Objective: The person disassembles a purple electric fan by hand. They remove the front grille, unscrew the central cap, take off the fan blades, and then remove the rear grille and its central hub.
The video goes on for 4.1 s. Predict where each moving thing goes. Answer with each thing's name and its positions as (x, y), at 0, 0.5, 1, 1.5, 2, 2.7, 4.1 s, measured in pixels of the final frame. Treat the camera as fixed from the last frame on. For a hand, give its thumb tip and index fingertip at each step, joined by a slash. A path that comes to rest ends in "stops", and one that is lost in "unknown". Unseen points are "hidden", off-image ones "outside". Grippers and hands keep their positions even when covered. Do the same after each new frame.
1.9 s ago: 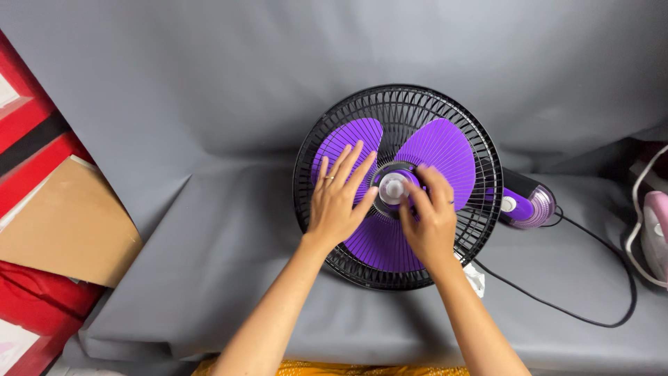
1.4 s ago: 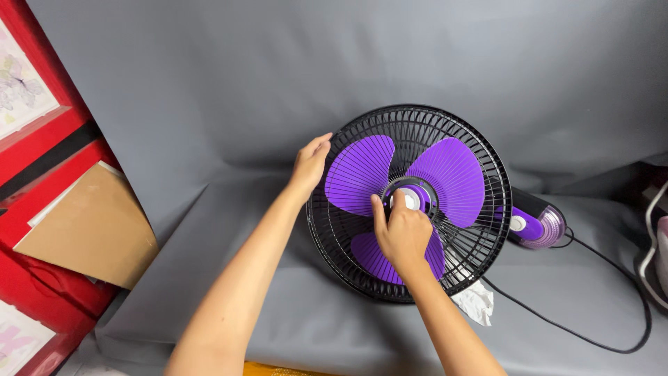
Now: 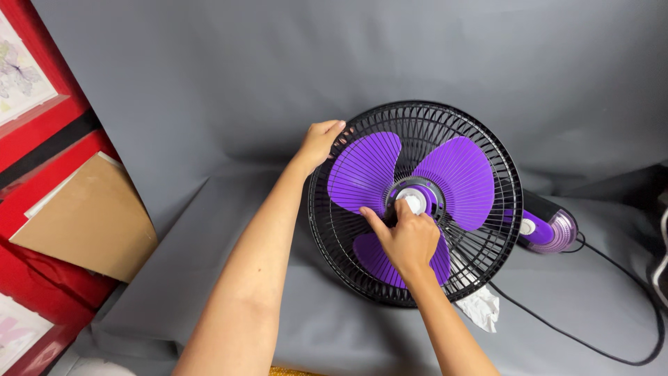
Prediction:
left hand: (340, 125)/(348, 133) (321, 120)/(336, 127) (362, 112)/(366, 111) (395, 102)/(384, 103) (397, 101)/(386, 104) (414, 102)/(407, 102) (296, 203)/(303, 185)
right hand: (362, 211)/(398, 223) (362, 218)/(398, 227) (401, 206)/(410, 197) (438, 196)/(436, 148) (435, 192)/(432, 150) (432, 191)/(429, 152) (353, 212)/(389, 217)

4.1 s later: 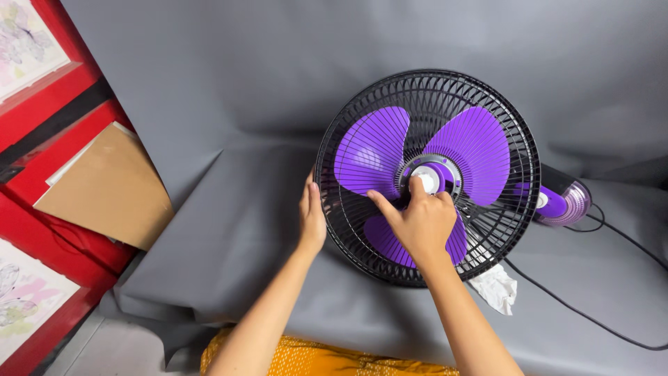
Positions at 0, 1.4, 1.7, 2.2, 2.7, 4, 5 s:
black wire front grille: (430, 180) (425, 167) (397, 167) (238, 172) (215, 226) (257, 230) (257, 230)
left hand: (311, 182)/(318, 163) (330, 237)/(327, 216) (334, 241)/(325, 219) (153, 290)/(176, 251) (152, 287)/(132, 292) (410, 222)/(408, 164) (411, 208)/(408, 160)
right hand: (372, 193)/(409, 198) (382, 194)/(418, 198) (345, 200)/(388, 199) (210, 241)/(246, 206) (204, 253)/(224, 227) (411, 200)/(413, 174) (413, 196)/(417, 176)

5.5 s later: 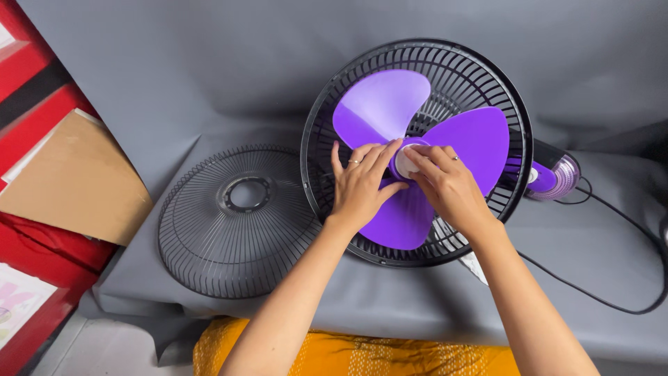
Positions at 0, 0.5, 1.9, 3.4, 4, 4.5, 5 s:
right hand: (413, 177)/(409, 151) (413, 175)/(412, 148) (397, 166)/(425, 159) (412, 178)/(405, 165) (417, 174)/(417, 159) (417, 178)/(424, 159) (411, 176)/(424, 163)

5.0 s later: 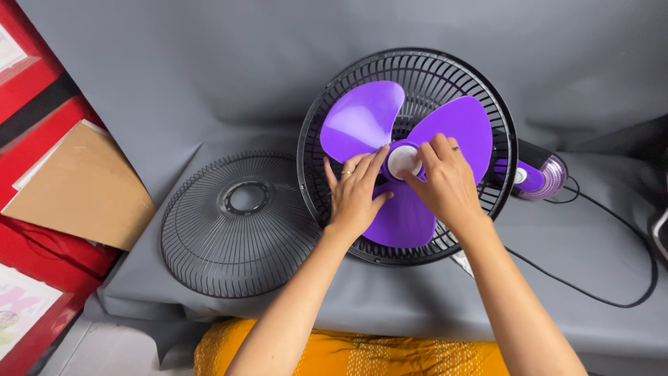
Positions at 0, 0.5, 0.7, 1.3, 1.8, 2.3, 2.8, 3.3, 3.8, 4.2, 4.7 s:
white round blade cap: (404, 162) (403, 163) (404, 163) (403, 162) (403, 161) (403, 162) (404, 161) (401, 156) (265, 223) stops
left hand: (390, 197)/(385, 146) (390, 197)/(385, 146) (390, 198)/(386, 147) (390, 198)/(384, 147) (390, 198)/(383, 147) (390, 197)/(383, 146) (391, 198)/(383, 146) (392, 195)/(381, 153) (390, 200)/(380, 147) (391, 198)/(375, 150) (394, 207)/(376, 166)
right hand: (403, 176)/(415, 164) (408, 158)/(425, 165) (409, 178)/(409, 161) (408, 175)/(416, 160) (410, 178)/(410, 160) (407, 177)/(414, 160) (401, 181)/(422, 163) (394, 174)/(399, 147) (269, 230)/(253, 217) (286, 206)/(269, 177) (416, 150)/(427, 119)

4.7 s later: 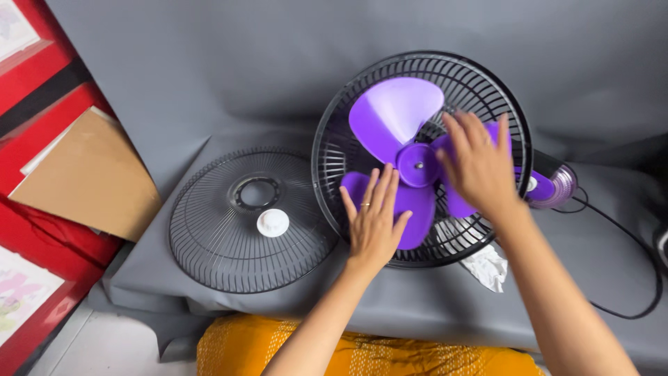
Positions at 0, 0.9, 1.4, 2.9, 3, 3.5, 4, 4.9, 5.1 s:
left hand: (410, 212)/(394, 170) (381, 192)/(362, 162) (379, 191)/(349, 160) (423, 160)/(395, 162) (423, 160)/(395, 162) (428, 161)/(404, 158) (430, 166)/(377, 111) (430, 168)/(381, 95) (429, 167)/(390, 83)
right hand: (436, 156)/(449, 125) (435, 201)/(461, 165) (442, 208)/(442, 237) (427, 195)/(419, 193) (430, 185)/(422, 186) (472, 150)/(479, 132) (418, 213)/(422, 216) (430, 219)/(432, 219) (435, 204)/(444, 196)

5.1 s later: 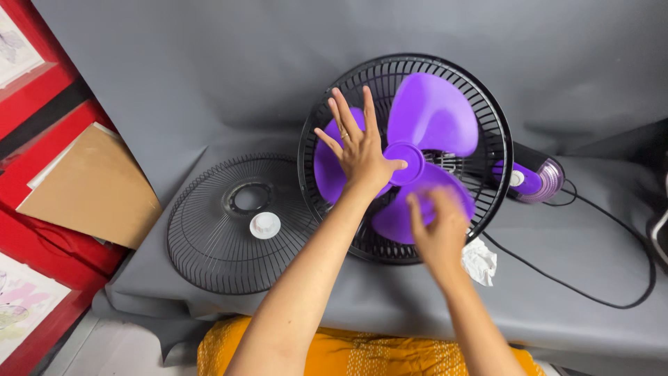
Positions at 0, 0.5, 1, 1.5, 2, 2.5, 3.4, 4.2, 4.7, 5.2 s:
left hand: (406, 166)/(363, 88) (387, 163)/(313, 135) (357, 177)/(324, 149) (333, 175)/(340, 174) (343, 193)/(335, 179) (335, 189)/(337, 182) (329, 186)/(322, 170) (334, 195)/(322, 177) (345, 204)/(336, 189) (333, 194)/(333, 182)
right hand: (412, 202)/(421, 194) (431, 190)/(458, 166) (468, 193)/(479, 178) (441, 219)/(461, 205) (426, 212)/(423, 219) (484, 181)/(479, 187) (456, 174)/(462, 155) (458, 191)/(472, 180) (408, 227)/(408, 234) (469, 178)/(481, 165)

